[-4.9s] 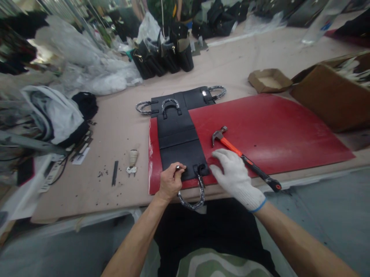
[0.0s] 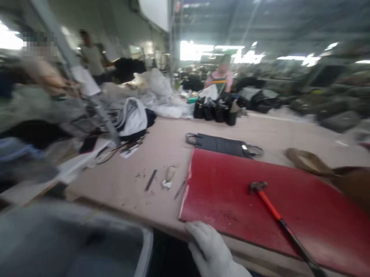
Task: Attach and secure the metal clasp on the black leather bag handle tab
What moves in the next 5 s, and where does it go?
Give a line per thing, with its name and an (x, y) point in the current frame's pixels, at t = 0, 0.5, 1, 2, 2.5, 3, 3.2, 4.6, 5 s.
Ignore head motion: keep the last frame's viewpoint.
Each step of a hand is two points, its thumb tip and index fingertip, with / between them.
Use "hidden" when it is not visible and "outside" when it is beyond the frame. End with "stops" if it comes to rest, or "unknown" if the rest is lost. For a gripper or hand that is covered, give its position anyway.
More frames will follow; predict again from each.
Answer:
black leather bag panel with handles: (222, 145) (222, 145) (224, 147) (198, 177) (175, 202) (229, 187) (228, 188) (222, 189) (222, 189)
right hand: (200, 243)/(190, 226) (256, 224)/(253, 211) (255, 225)/(255, 209) (255, 223)/(254, 209) (255, 223)/(245, 213) (234, 259)/(232, 247) (226, 265)/(225, 246) unknown

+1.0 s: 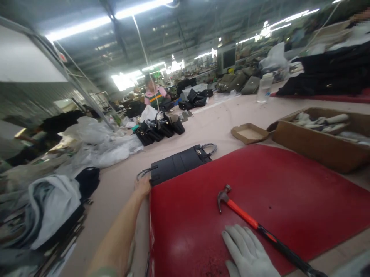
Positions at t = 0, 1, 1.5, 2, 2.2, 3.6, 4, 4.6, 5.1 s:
black leather bag panel with handles: (178, 164) (158, 232) outside (190, 224) (191, 224) (192, 221) (192, 221) (192, 221) (199, 216)
right hand: (234, 255)/(223, 234) (231, 255)/(223, 235) (230, 258)/(217, 250) outside outside unknown

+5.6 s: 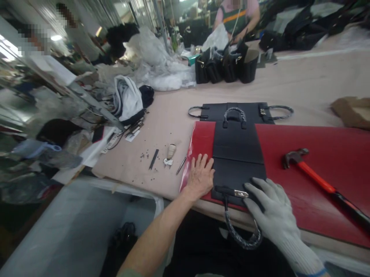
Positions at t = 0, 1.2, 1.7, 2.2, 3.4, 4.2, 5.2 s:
tape-wrapped punch tool: (170, 154) (170, 154) (172, 155) (177, 157) (209, 174) (210, 175) (207, 187)
left hand: (213, 171)/(214, 160) (161, 157)/(156, 158) (174, 159)/(168, 162) (185, 161)/(180, 160) (212, 182)/(211, 177) (213, 184)/(212, 178) (213, 193)/(209, 186)
right hand: (250, 196)/(248, 185) (248, 199)/(247, 187) (243, 201)/(243, 186) (237, 197)/(235, 183) (238, 193)/(234, 186) (238, 197)/(236, 192) (238, 197)/(236, 192)

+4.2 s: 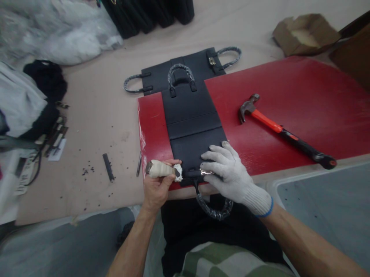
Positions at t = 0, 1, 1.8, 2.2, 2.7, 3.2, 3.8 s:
tape-wrapped punch tool: (162, 169) (162, 186) (170, 183) (168, 186) (170, 179) (173, 175) (176, 171)
left hand: (175, 173)/(172, 166) (177, 183)/(170, 178) (183, 182)/(178, 177) (181, 183)/(177, 179) (182, 179)/(180, 174) (184, 177)/(183, 170) (184, 177)/(184, 170)
right hand: (205, 173)/(201, 169) (205, 172)/(202, 168) (205, 171)/(202, 167) (206, 171)/(202, 168) (206, 171)/(202, 167) (205, 170)/(202, 167) (265, 140)/(273, 128)

